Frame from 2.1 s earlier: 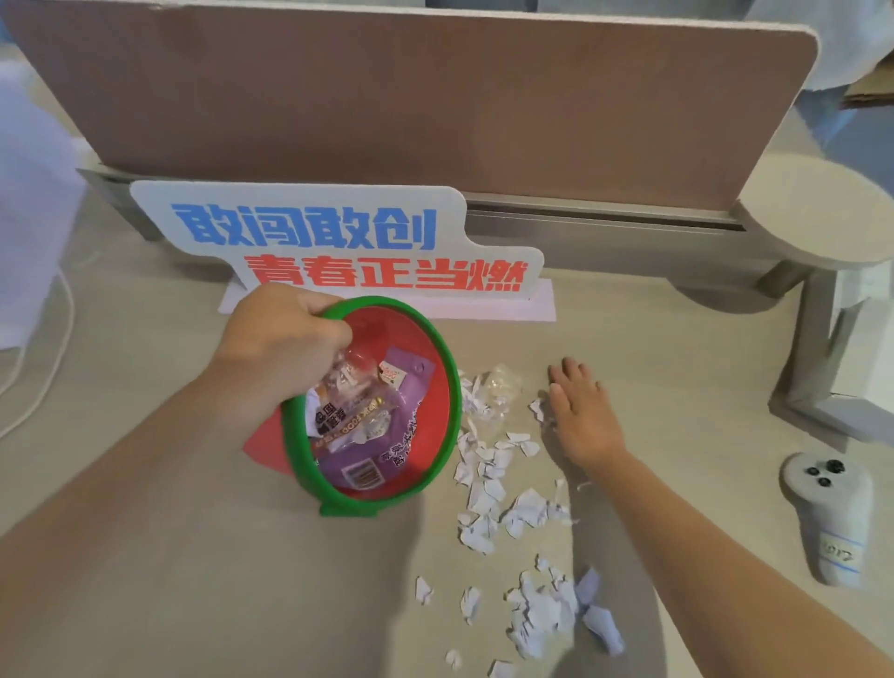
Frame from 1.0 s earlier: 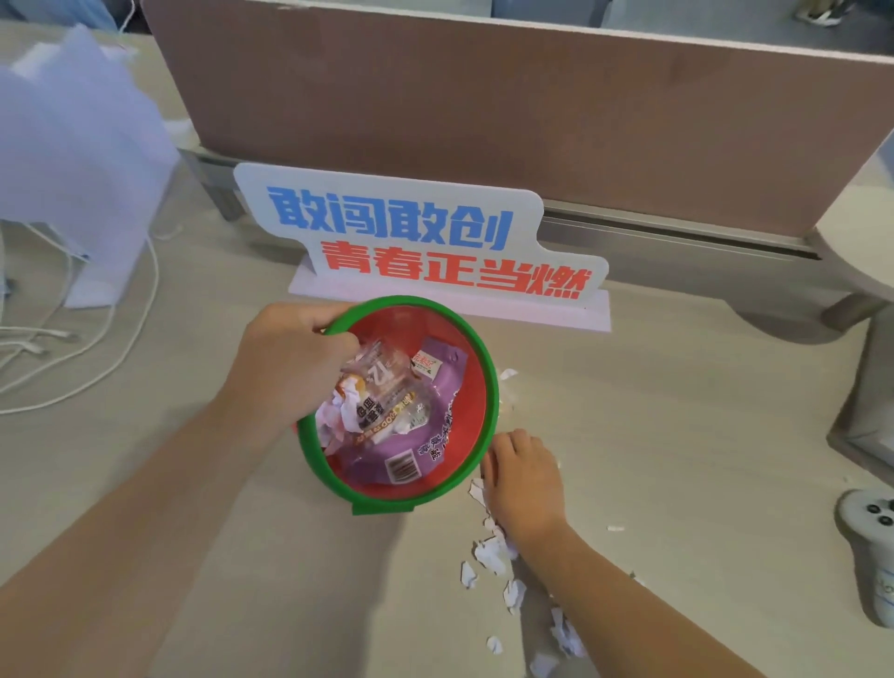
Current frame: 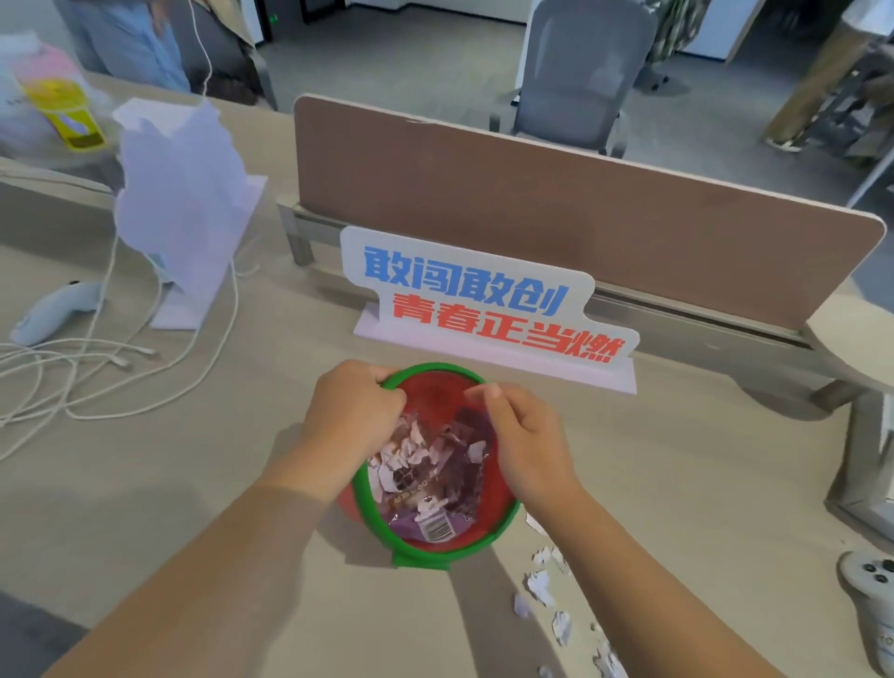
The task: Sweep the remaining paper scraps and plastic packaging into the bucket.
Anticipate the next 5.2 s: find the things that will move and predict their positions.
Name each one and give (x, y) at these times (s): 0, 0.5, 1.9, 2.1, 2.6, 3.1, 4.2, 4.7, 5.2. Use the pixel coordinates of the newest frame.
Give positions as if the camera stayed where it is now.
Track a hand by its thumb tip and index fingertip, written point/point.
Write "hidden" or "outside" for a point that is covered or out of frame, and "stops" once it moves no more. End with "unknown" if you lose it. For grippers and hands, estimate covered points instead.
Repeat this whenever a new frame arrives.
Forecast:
red bucket with green rim: (433, 464) (404, 451) (403, 459) (410, 461) (424, 460) (434, 481) (482, 477) (470, 467) (479, 458)
white paper scraps: (543, 576) (496, 453) (585, 549) (585, 549) (581, 569) (560, 584) (549, 578) (557, 553) (552, 507)
crumpled clear plastic wrapper: hidden hidden (444, 428) (422, 429) (432, 431) (457, 454) (515, 468) (504, 458) (508, 440)
left hand: (392, 392)/(420, 383) (370, 384)/(389, 378) (379, 394)/(404, 387) (386, 396)/(408, 390) (404, 396)/(415, 392) (446, 414)/(451, 420) (496, 403)/(509, 418) (478, 395)/(495, 396) (467, 387)/(496, 388)
right hand: (489, 389)/(465, 398) (477, 448)/(493, 428) (408, 469)/(413, 453) (420, 470)/(401, 445) (623, 508)/(613, 520) (577, 538)/(571, 520) (578, 581)/(610, 564) (514, 545)/(604, 540) (538, 507)/(542, 498)

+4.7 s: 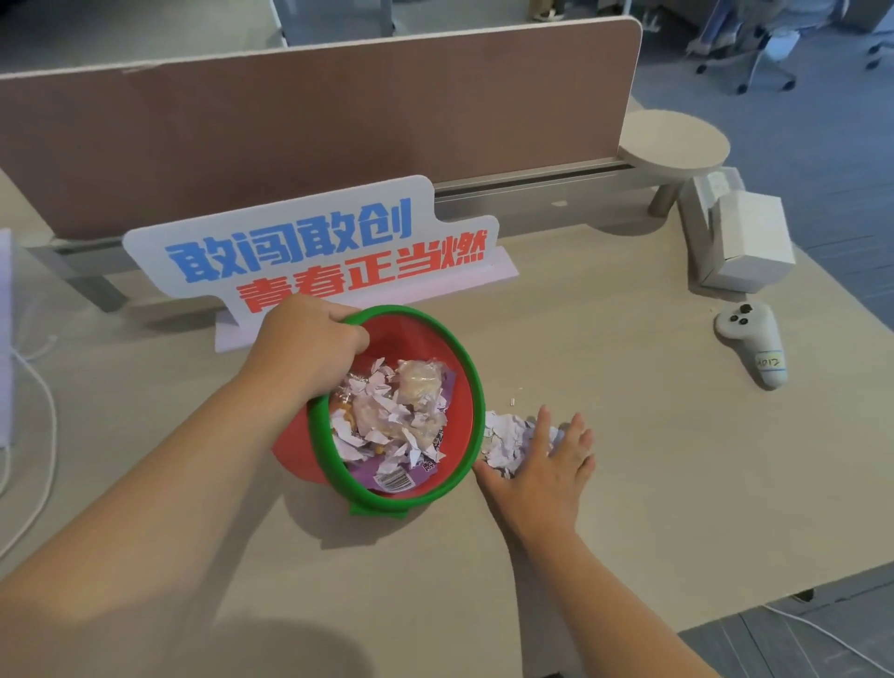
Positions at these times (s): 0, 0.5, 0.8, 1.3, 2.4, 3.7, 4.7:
red bucket with green rim: (391, 410) (393, 395) (400, 397) (393, 416) (318, 447) (277, 443) (280, 453)
white paper scraps: (513, 442) (491, 406) (466, 397) (401, 373) (329, 451) (269, 459) (266, 481)
crumpled clear plastic wrapper: (419, 383) (414, 363) (418, 364) hidden hidden (292, 401) (295, 417)
left hand: (362, 337)/(381, 329) (348, 334)/(373, 318) (355, 335)/(382, 323) (360, 344)/(382, 342) (276, 388)/(282, 404) (220, 388)/(236, 384) (224, 397)/(237, 390)
right hand: (475, 457)/(546, 408) (481, 413)/(481, 404) (484, 428)/(480, 425) (385, 365)/(400, 352) (524, 406)/(509, 406) (360, 400)/(356, 406) (483, 432)/(483, 441)

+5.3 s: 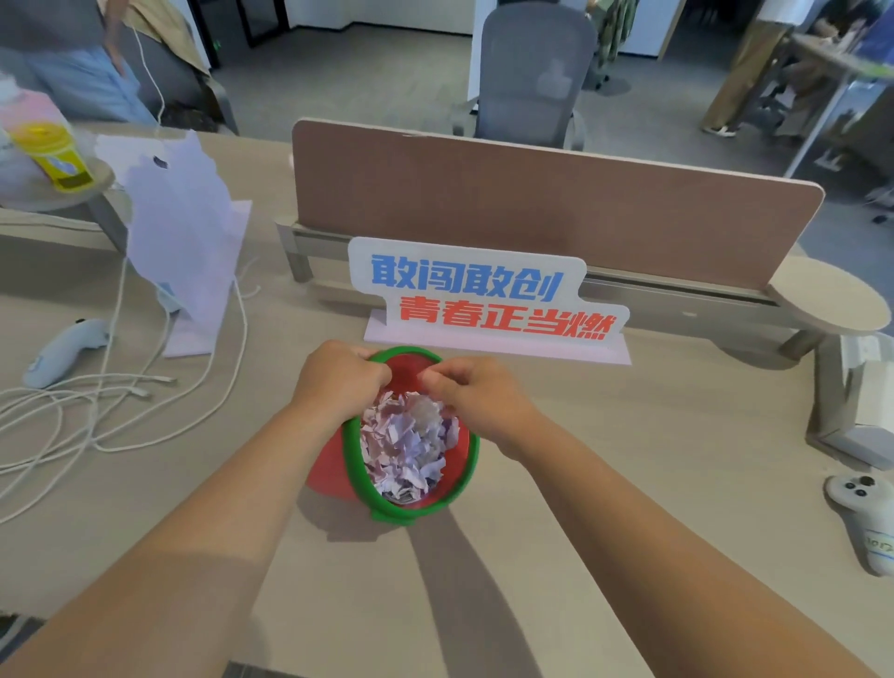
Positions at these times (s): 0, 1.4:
red bucket with green rim: (405, 435) (495, 488)
white paper scraps: (405, 445) (465, 507)
left hand: (385, 378)/(395, 376) (453, 425)/(456, 439)
right hand: (424, 373)/(417, 379) (564, 451)/(548, 458)

